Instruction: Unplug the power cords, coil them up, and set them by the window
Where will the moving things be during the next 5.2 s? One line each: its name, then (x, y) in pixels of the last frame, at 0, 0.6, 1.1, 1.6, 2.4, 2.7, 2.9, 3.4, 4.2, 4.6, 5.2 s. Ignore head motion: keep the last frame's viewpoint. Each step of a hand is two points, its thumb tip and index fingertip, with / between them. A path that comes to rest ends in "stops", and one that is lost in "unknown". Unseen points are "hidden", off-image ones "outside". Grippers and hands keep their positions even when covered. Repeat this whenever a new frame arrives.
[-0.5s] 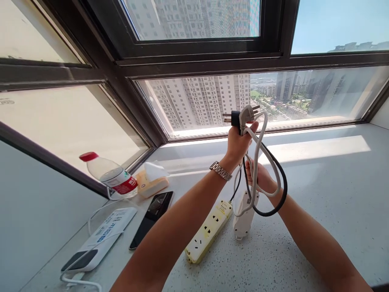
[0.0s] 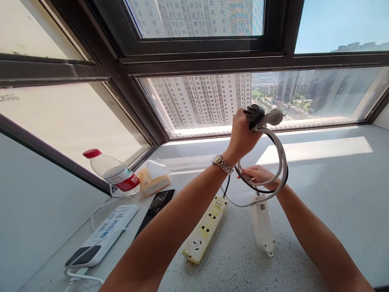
black and white power cord bundle: (261, 156) (256, 161) (257, 164) (260, 168) (264, 165) (268, 167) (265, 167) (265, 176) (278, 173) (284, 178) (282, 180)
left hand: (264, 127)/(260, 129) (264, 134)/(257, 133) (257, 153)/(251, 151) (266, 156)/(257, 157) (258, 125)/(253, 133) (292, 143)/(279, 141) (283, 141)/(275, 140) (282, 163)/(291, 140) (271, 142)/(272, 141) (274, 149)/(274, 142) (272, 145)/(272, 147)
right hand: (242, 165)/(244, 173) (274, 135)/(275, 149) (278, 134)/(280, 150) (269, 145)/(270, 160) (278, 144)/(282, 162) (274, 146)/(276, 165) (282, 136)/(280, 145) (289, 136)/(288, 130) (280, 137)/(279, 146) (277, 140)/(273, 149) (275, 140)/(270, 149)

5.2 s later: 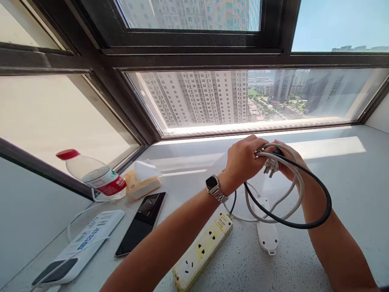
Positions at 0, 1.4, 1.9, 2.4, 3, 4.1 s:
black and white power cord bundle: (280, 182) (254, 177) (230, 163) (224, 160) (210, 166) (199, 164)
yellowed power strip: (204, 251) (204, 251) (204, 251) (198, 264) (241, 192) (248, 165)
white power strip: (266, 225) (266, 225) (266, 225) (250, 219) (249, 169) (246, 148)
left hand: (269, 146)/(268, 148) (258, 139)/(247, 148) (223, 133)/(219, 141) (211, 136)/(206, 145) (199, 149)/(198, 155) (216, 159)/(207, 150)
right hand: (272, 140)/(267, 149) (268, 140)/(260, 150) (255, 165)/(255, 163) (206, 276)/(217, 221) (244, 196)/(244, 172) (238, 205)/(245, 210)

